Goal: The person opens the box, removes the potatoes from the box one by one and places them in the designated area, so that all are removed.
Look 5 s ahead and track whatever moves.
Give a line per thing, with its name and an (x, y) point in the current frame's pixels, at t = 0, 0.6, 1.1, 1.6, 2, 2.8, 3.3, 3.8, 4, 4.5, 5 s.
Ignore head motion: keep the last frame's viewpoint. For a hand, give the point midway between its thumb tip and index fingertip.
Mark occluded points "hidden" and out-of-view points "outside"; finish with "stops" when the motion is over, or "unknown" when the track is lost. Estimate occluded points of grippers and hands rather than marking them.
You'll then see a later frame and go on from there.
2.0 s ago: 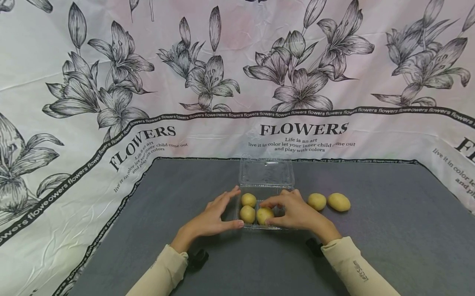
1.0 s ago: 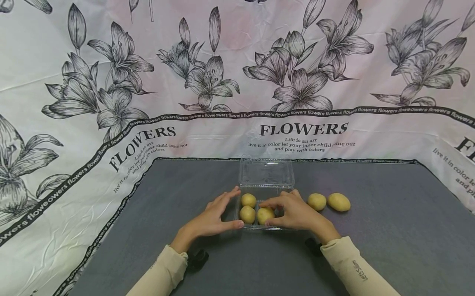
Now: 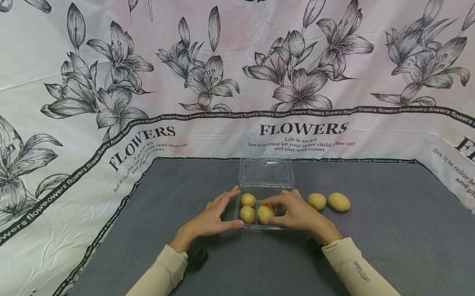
yellow potato: (266, 214) (268, 211) (269, 210) (274, 208) (276, 206) (284, 203) (290, 203) (297, 200) (301, 199) (313, 195) (327, 190)
right hand: (265, 212) (267, 209) (271, 207) (275, 206) (278, 205) (285, 202) (291, 201) (298, 199) (302, 199) (314, 194) (328, 188)

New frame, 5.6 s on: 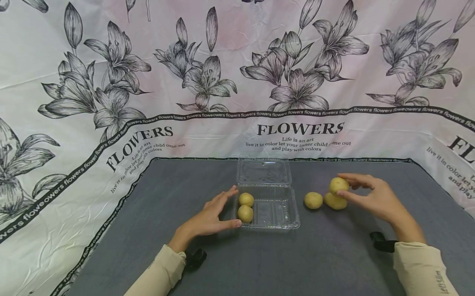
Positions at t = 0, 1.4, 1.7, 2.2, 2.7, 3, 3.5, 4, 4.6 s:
yellow potato: (339, 187) (361, 200) (361, 203) (360, 207) stops
right hand: (340, 185) (362, 195) (361, 198) (360, 200) (359, 202) (359, 202) (358, 201) (357, 195) (350, 186)

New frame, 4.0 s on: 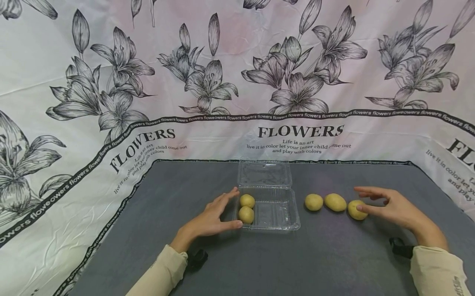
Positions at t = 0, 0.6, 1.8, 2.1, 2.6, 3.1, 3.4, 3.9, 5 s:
right hand: (357, 196) (350, 187) (303, 194) (296, 196) (285, 198) (272, 201) (265, 204) (258, 208) (249, 212)

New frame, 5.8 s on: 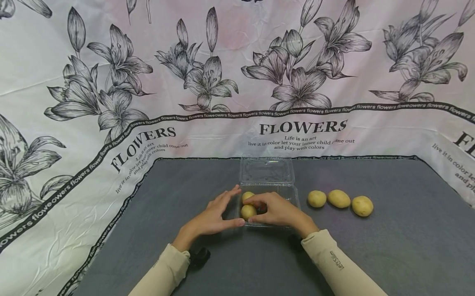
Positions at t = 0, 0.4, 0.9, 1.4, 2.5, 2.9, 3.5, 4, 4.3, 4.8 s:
small yellow potato: (249, 213) (249, 213) (252, 210) (257, 206) (270, 201) (275, 199) (284, 198) (291, 199) (296, 198) (307, 199)
right hand: (250, 211) (250, 211) (253, 209) (258, 205) (271, 200) (277, 199) (287, 198) (292, 198) (298, 197) (308, 199)

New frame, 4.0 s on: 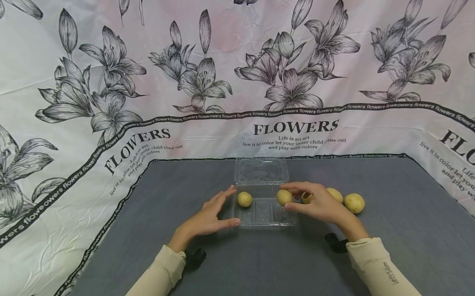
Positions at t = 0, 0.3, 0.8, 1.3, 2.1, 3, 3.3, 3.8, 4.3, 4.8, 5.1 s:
small yellow potato: (285, 197) (289, 196) (300, 198) (307, 200) (317, 203) (319, 209) stops
right hand: (286, 196) (291, 196) (302, 197) (308, 198) (317, 201) (320, 208) stops

